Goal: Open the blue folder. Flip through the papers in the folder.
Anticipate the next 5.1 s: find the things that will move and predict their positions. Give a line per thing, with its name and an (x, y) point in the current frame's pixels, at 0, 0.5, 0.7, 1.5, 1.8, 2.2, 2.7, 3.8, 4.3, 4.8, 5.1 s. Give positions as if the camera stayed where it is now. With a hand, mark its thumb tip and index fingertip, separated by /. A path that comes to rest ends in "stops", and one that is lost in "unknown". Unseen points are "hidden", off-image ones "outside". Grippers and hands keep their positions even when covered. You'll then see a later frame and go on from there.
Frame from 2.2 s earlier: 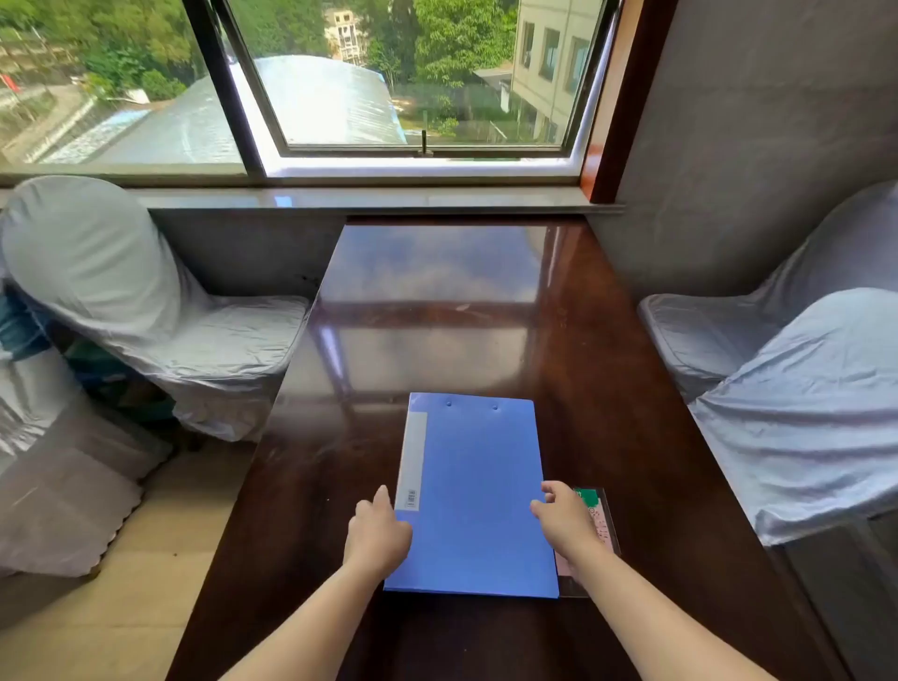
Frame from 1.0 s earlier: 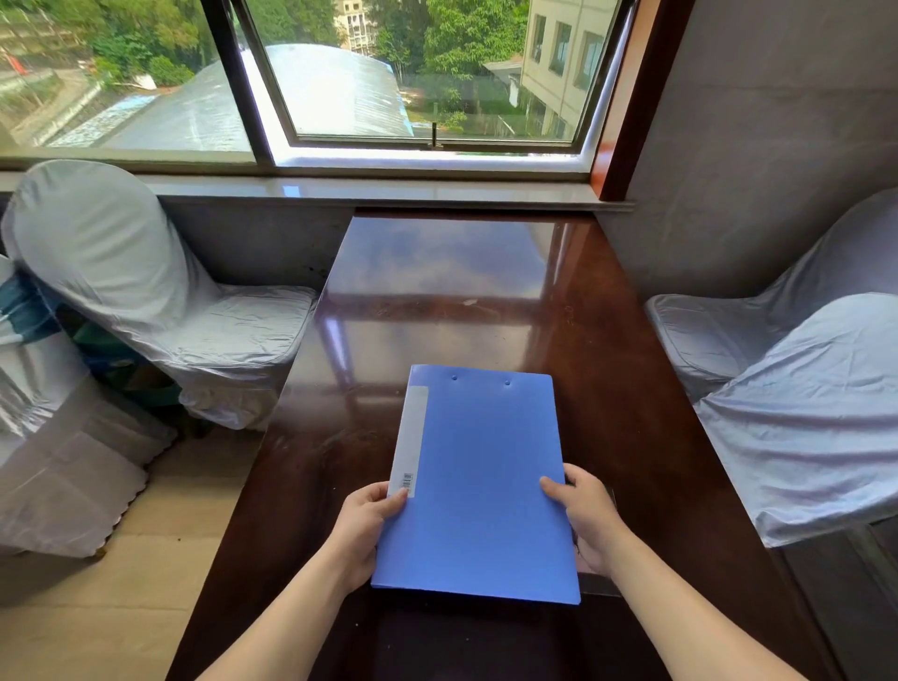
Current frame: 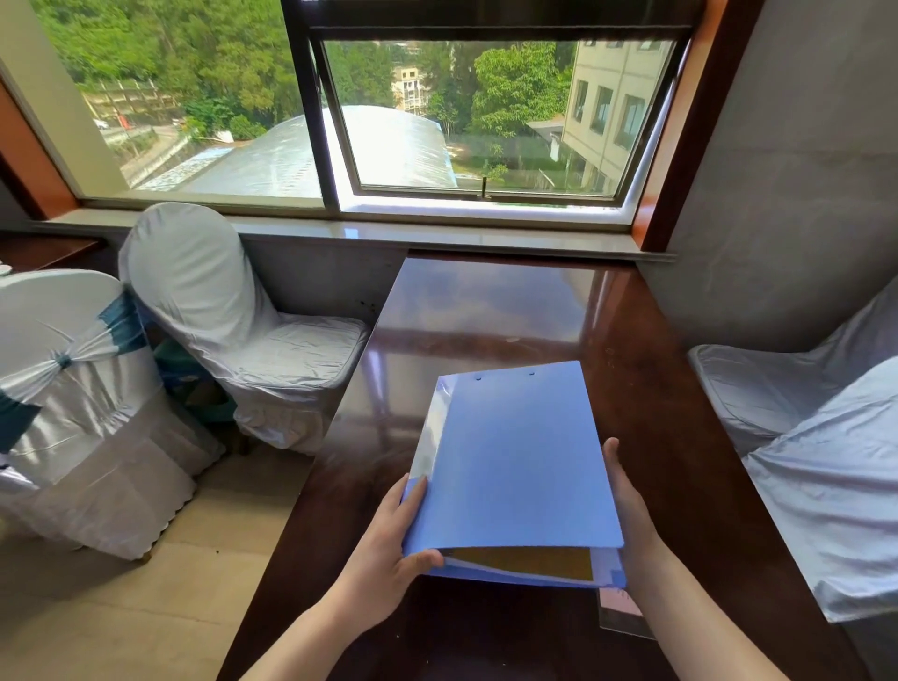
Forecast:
blue folder: (514, 468) (455, 459) (428, 447) (382, 409) (383, 403) (390, 397) (393, 403) (388, 415) (395, 410) (382, 401) (390, 395)
printed drink menu papers: (522, 562) (507, 464) (522, 454) (489, 372) (487, 380) (489, 367) (494, 380) (492, 406) (461, 400) (436, 386) (444, 380)
left hand: (451, 544)/(426, 469) (407, 493)/(413, 483) (409, 535)/(408, 494) (411, 504)/(417, 505) (421, 501)/(432, 504) (422, 498)/(437, 502) (428, 507)/(437, 495) (447, 525)/(433, 464) (449, 523)/(433, 463) (421, 498)/(404, 445) (429, 498)/(413, 446)
right hand: (603, 443)/(543, 472) (566, 474)/(565, 447) (579, 461)/(577, 433) (531, 501)/(539, 446) (513, 495)/(528, 426) (492, 432)/(547, 396) (510, 386)/(523, 385) (387, 406)/(402, 325) (410, 406)/(400, 365) (552, 436)/(570, 404) (533, 441)/(563, 392)

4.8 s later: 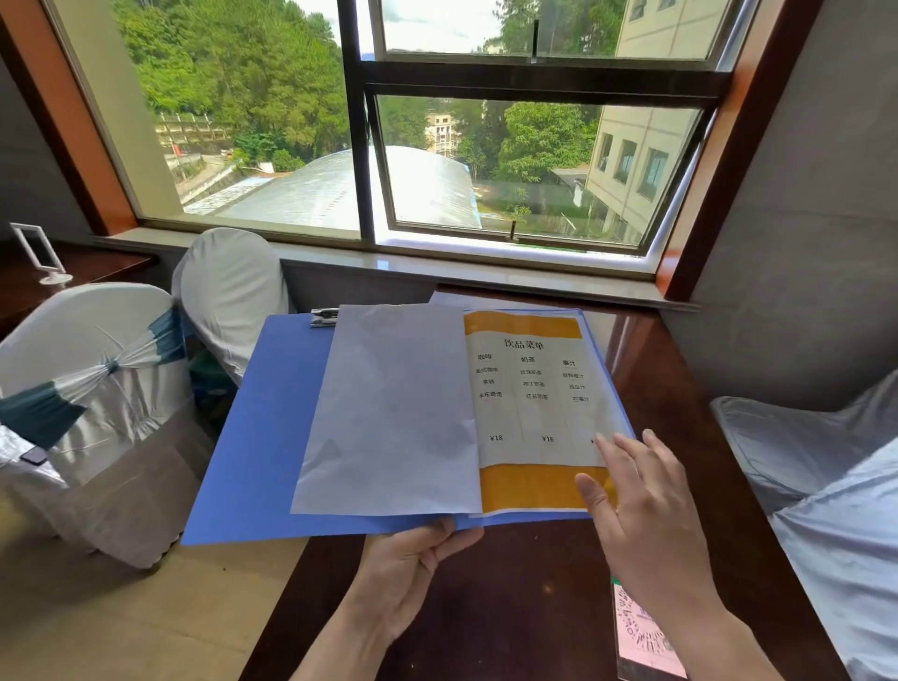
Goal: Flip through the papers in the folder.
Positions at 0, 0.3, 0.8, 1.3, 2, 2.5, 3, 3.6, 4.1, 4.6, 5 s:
blue folder: (424, 424) (432, 419) (431, 424) (427, 421) (459, 423) (442, 413) (452, 414) (437, 416) (445, 421) (464, 420) (464, 416)
printed drink menu papers: (474, 414) (483, 409) (478, 407) (475, 411) (510, 409) (488, 405) (503, 405) (493, 407) (497, 411) (508, 404) (513, 405)
left hand: (455, 520)/(441, 467) (463, 520)/(450, 469) (462, 526)/(448, 470) (457, 526)/(445, 475) (486, 537)/(477, 484) (465, 519)/(460, 473) (482, 517)/(475, 467) (476, 521)/(469, 473) (477, 522)/(472, 474) (493, 521)/(485, 467) (490, 521)/(481, 463)
right hand: (584, 470)/(600, 441) (566, 473)/(593, 429) (509, 471)/(579, 420) (583, 436)/(624, 406) (496, 394)/(461, 403) (570, 457)/(579, 426) (544, 458)/(587, 423) (536, 456)/(593, 413) (545, 444)/(562, 411) (496, 417)/(522, 345) (474, 431)/(458, 397)

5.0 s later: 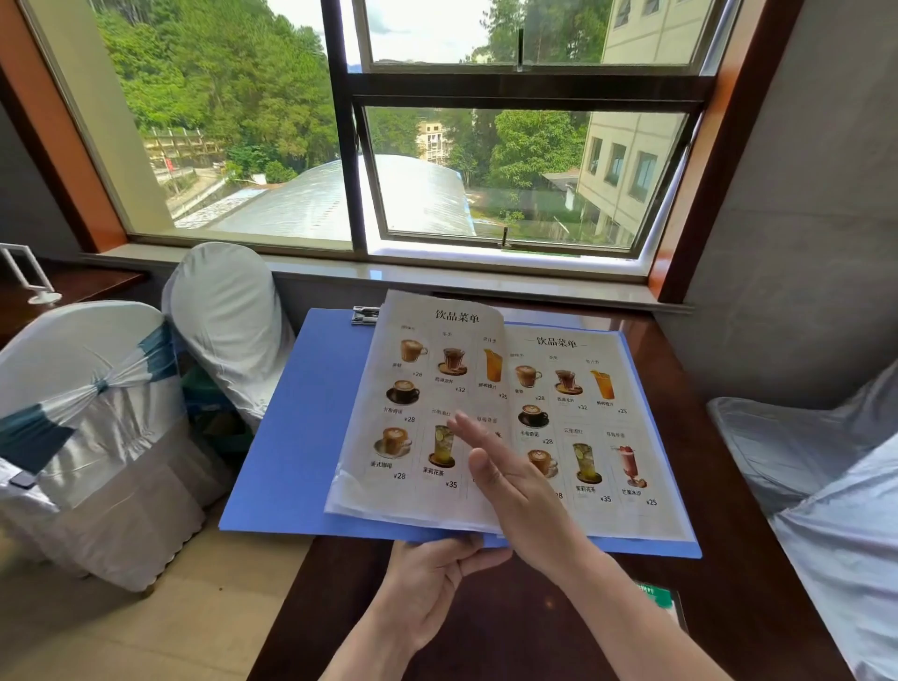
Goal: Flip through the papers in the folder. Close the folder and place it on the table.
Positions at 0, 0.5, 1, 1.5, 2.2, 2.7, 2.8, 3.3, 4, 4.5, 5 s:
blue folder: (456, 433) (454, 434) (434, 438) (421, 452) (419, 444) (424, 454) (424, 453) (431, 458) (506, 475) (508, 498) (488, 516)
printed drink menu papers: (505, 421) (503, 426) (474, 431) (458, 443) (460, 442) (462, 455) (462, 455) (464, 465) hidden hidden hidden
left hand: (486, 541)/(475, 480) (476, 545)/(466, 486) (443, 549)/(428, 486) (417, 559)/(407, 499) (418, 551)/(404, 491) (415, 568)/(409, 494) (415, 572)/(405, 493) (343, 476)/(315, 455) (417, 558)/(414, 507) (431, 571)/(412, 506) (419, 570)/(422, 522)
right hand: (466, 450)/(448, 414) (530, 458)/(529, 412) (603, 443)/(627, 403) (608, 437)/(594, 439) (607, 432)/(594, 423) (613, 436)/(594, 425) (614, 439)/(595, 426) (617, 443)/(594, 434) (591, 438)/(572, 424) (576, 483)/(566, 474) (545, 512)/(544, 502)

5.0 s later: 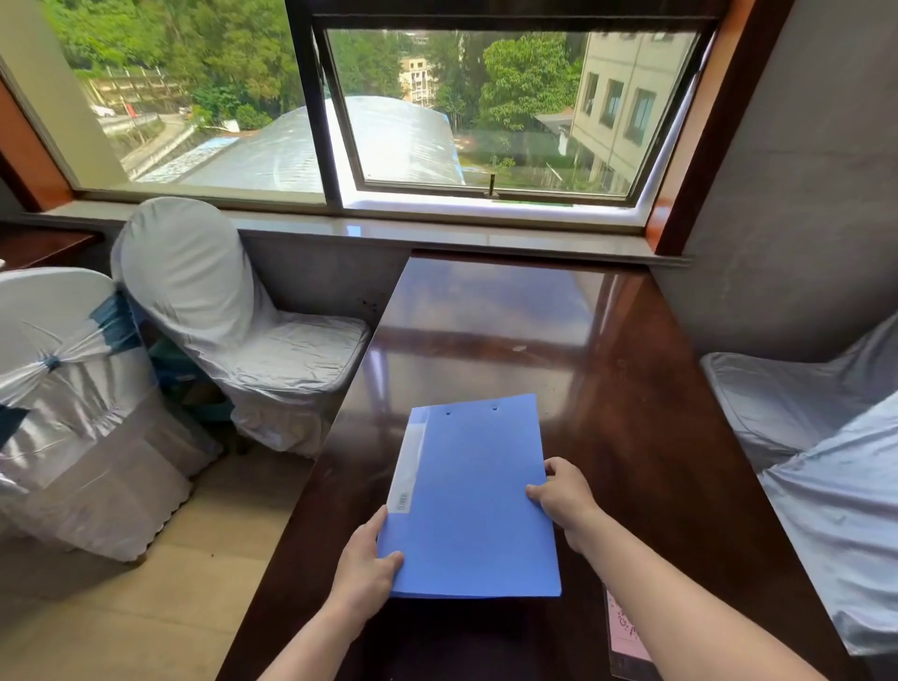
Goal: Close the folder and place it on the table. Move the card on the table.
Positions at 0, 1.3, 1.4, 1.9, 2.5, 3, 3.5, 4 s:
blue folder: (470, 498) (448, 501) (446, 502) (446, 501) (459, 512) (466, 520) (480, 530) (510, 541)
pink and green QR code card: (630, 635) (637, 611) (639, 612) (642, 612) (642, 615) (649, 618) stops
left hand: (396, 560)/(399, 507) (439, 538)/(439, 493) (444, 546)/(442, 498) (451, 575)/(450, 518) (463, 588)/(464, 529) (471, 600)/(471, 538) (487, 614)/(487, 550) (517, 624)/(515, 559)
right hand: (532, 492)/(531, 481) (632, 585)/(626, 560) (636, 595)/(637, 569) (633, 631)/(632, 586) (639, 634)/(632, 588) (642, 627)/(643, 584) (643, 639)/(642, 596) (645, 637)/(642, 594)

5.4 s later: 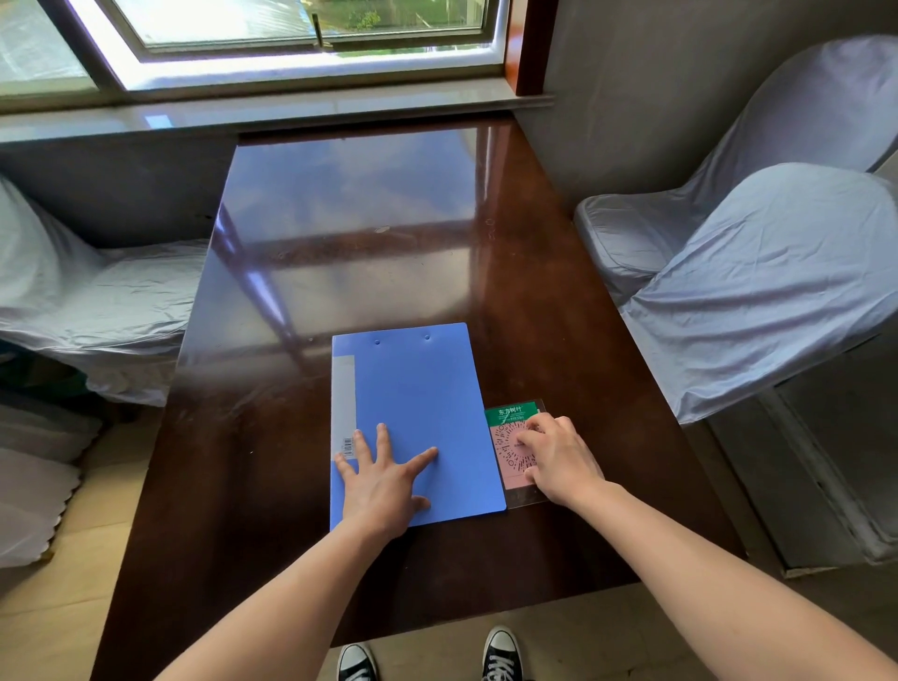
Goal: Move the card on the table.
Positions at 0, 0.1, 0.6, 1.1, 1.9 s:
left hand: (425, 492)/(430, 440) (425, 492)/(432, 441) (425, 492)/(436, 441) (448, 492)/(446, 440) (447, 497)/(446, 443)

